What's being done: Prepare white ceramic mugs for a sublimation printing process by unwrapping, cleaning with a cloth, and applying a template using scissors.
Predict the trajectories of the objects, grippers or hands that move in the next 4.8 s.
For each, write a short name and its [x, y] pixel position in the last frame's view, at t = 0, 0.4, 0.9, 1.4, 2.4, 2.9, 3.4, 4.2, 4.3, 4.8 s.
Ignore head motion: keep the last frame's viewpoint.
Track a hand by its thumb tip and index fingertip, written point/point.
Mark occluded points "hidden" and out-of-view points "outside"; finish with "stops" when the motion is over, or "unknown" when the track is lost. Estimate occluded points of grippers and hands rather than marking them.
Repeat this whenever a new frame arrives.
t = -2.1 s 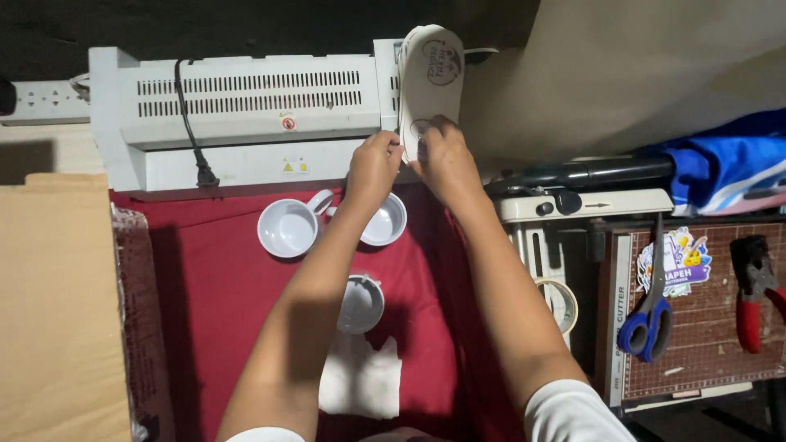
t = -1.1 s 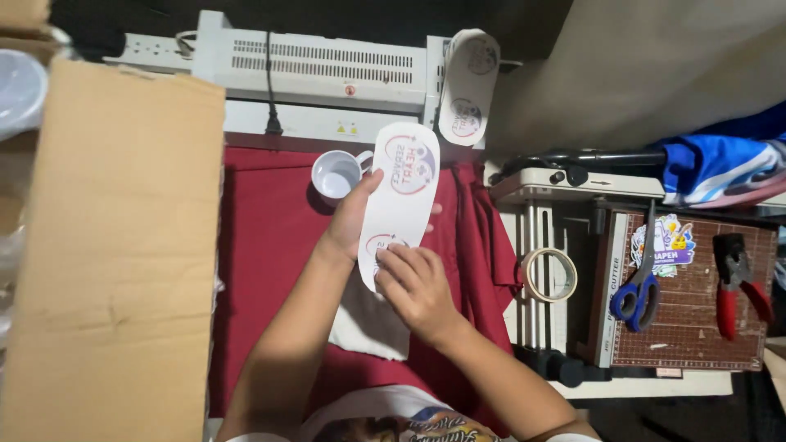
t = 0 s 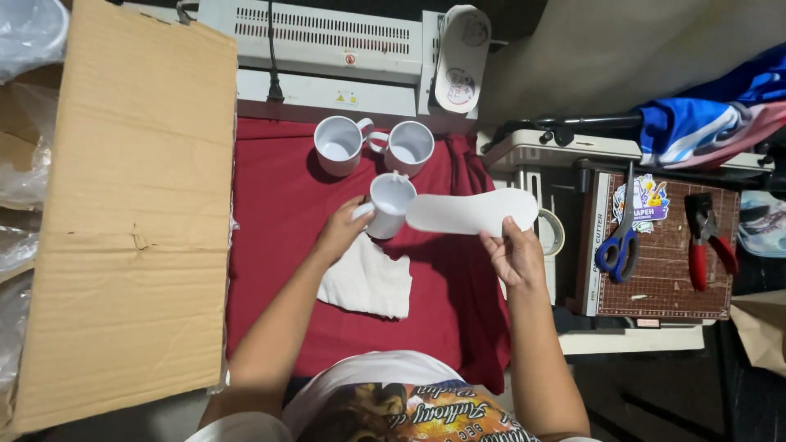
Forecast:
white ceramic mug: [388, 204] [386, 198] [356, 194] [381, 216] [437, 249] [422, 228] [333, 230] [395, 217] stops
printed paper template: [472, 212] [442, 210] [426, 198] [420, 217] [430, 272] [418, 247] [343, 242] [392, 240] [393, 242] [395, 232]
left hand: [371, 213]/[368, 200] [368, 219]/[368, 214] [354, 227]/[327, 234] [371, 244]/[362, 223] [406, 276]/[389, 223] [398, 258]/[389, 209] [344, 236]/[342, 188] [346, 239]/[357, 195] [345, 242]/[359, 194] [357, 264]/[362, 190]
right hand: [509, 217]/[506, 204] [477, 202]/[470, 194] [470, 194]/[464, 180] [449, 219]/[504, 181] [441, 294]/[432, 219] [429, 269]/[422, 209] [353, 273]/[378, 198] [388, 255]/[414, 202] [392, 257]/[415, 199] [400, 250]/[409, 197]

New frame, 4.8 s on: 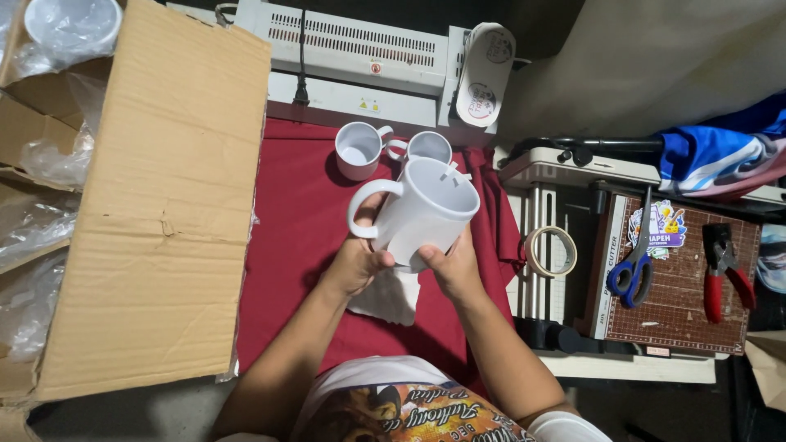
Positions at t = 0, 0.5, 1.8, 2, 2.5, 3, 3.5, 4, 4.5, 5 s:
white ceramic mug: [426, 212] [420, 209] [425, 214] [429, 211] [423, 208] [401, 208] [404, 216] [404, 208] stops
printed paper template: [420, 231] [415, 229] [418, 234] [420, 229] [415, 226] [391, 230] [396, 232] stops
left hand: [384, 258]/[390, 189] [395, 231]/[392, 194] [389, 234]/[400, 195] [372, 242]/[398, 189] [387, 233]/[413, 205] [359, 230]/[392, 197] [379, 244]/[390, 199] [410, 236]/[375, 191] stops
right hand: [425, 248]/[434, 199] [411, 249]/[433, 189] [430, 248]/[421, 195] [432, 244]/[423, 197] [424, 243]/[423, 191] [491, 221]/[446, 172] [455, 182]/[450, 182] [430, 226]/[434, 218] [424, 227]/[429, 218] [418, 225]/[430, 215]

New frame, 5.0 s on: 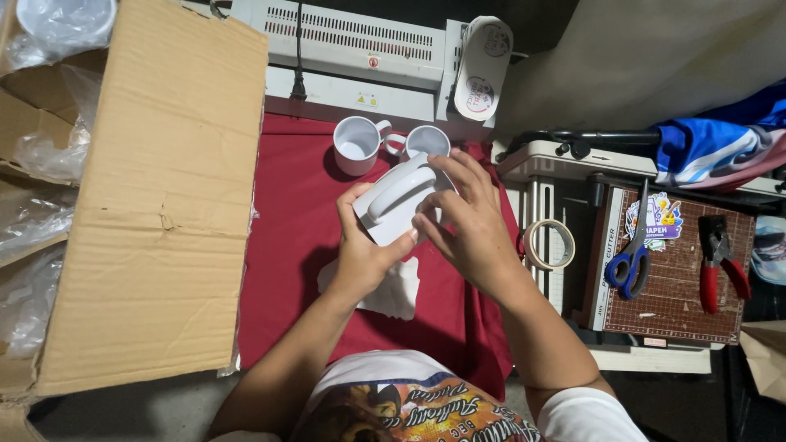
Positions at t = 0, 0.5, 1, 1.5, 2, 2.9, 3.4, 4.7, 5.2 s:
white ceramic mug: [399, 204] [405, 206] [394, 207] [381, 222] [404, 199] [383, 203] [379, 208] [426, 282] [414, 232]
printed paper template: [398, 228] [405, 229] [393, 237] [380, 254] [403, 215] [385, 215] [385, 231] [418, 237] [402, 223]
left hand: [412, 235]/[370, 187] [414, 239]/[371, 189] [342, 212]/[415, 194] [345, 222]/[399, 202] [360, 211]/[351, 182] [375, 216]/[373, 182] [389, 253]/[364, 185] [422, 287]/[403, 235] [423, 296]/[395, 194]
right hand: [418, 221]/[429, 211] [425, 203]/[446, 181] [452, 259]/[437, 167] [407, 267]/[391, 188] [411, 226]/[411, 172] [411, 207]/[415, 205] [421, 224]/[421, 215] [475, 304]/[476, 288] [462, 262]/[469, 253]

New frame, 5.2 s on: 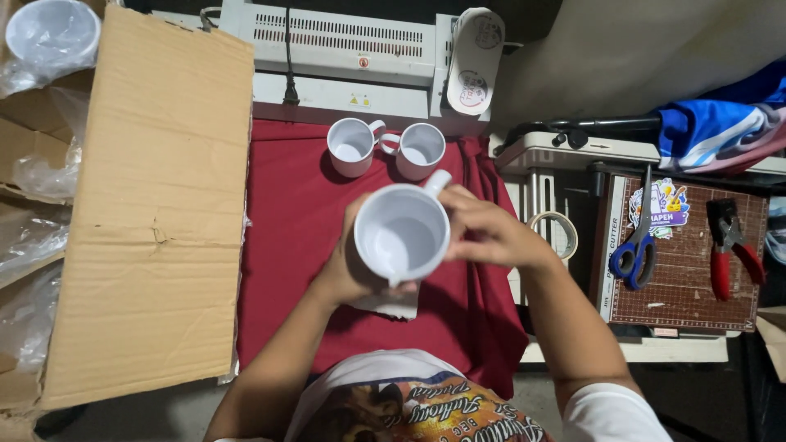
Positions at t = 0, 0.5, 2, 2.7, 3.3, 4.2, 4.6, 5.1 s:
white ceramic mug: [400, 235] [377, 208] [328, 170] [363, 206] [368, 211] [369, 226] [373, 229] [383, 240]
printed paper template: [390, 225] [380, 214] [353, 192] [370, 222] [375, 228] [377, 252] [380, 256] [386, 262]
left hand: [412, 297]/[380, 198] [372, 219]/[375, 183] [361, 197]/[296, 165] [358, 230]/[367, 182] [367, 238]/[374, 182] [369, 264]/[377, 191] [371, 269]/[375, 198] [379, 274]/[370, 205]
right hand: [450, 262]/[457, 253] [418, 196]/[418, 196] [435, 166]/[436, 169] [416, 208]/[418, 207] [408, 211]/[416, 208] [414, 241]/[418, 224] [415, 243]/[425, 220] [421, 239]/[419, 233]

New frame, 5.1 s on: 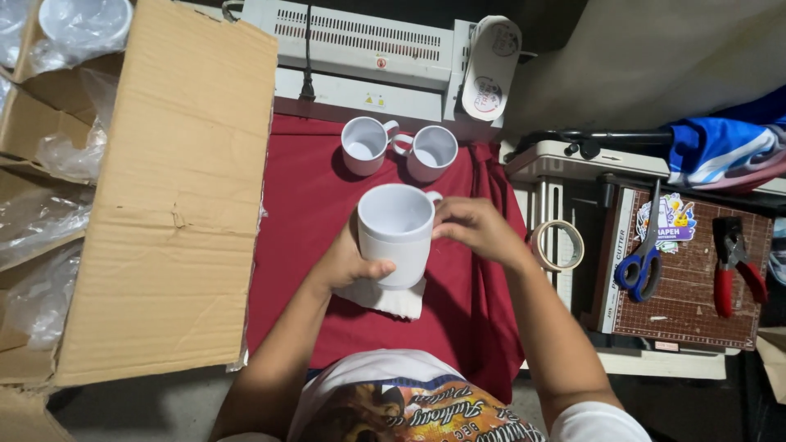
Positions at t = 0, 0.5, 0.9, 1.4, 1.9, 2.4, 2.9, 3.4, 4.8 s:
white ceramic mug: [395, 233] [411, 236] [439, 229] [457, 199] [456, 180] [461, 175] [462, 169] [467, 161] [466, 163]
white ceramic mug: [364, 145] [364, 145] [364, 145] [364, 145] [364, 145] [364, 145] [364, 145] [364, 145] [387, 148]
printed paper template: [398, 255] [407, 237] [426, 234] hidden hidden hidden hidden hidden hidden
left hand: [392, 267]/[384, 198] [415, 260]/[400, 218] [425, 239]/[408, 203] [448, 209]/[439, 215] [447, 204]/[439, 213] [448, 200]/[441, 200] [431, 177]/[462, 133] [451, 161]/[428, 121] [384, 162]/[405, 152]
right hand: [433, 234]/[431, 228] [428, 240]/[423, 234] [461, 212]/[457, 209] [458, 177]/[447, 175] [449, 196]/[469, 155] [450, 186]/[475, 147] [457, 186]/[475, 140] [464, 177]/[475, 131] [381, 181]/[387, 181]

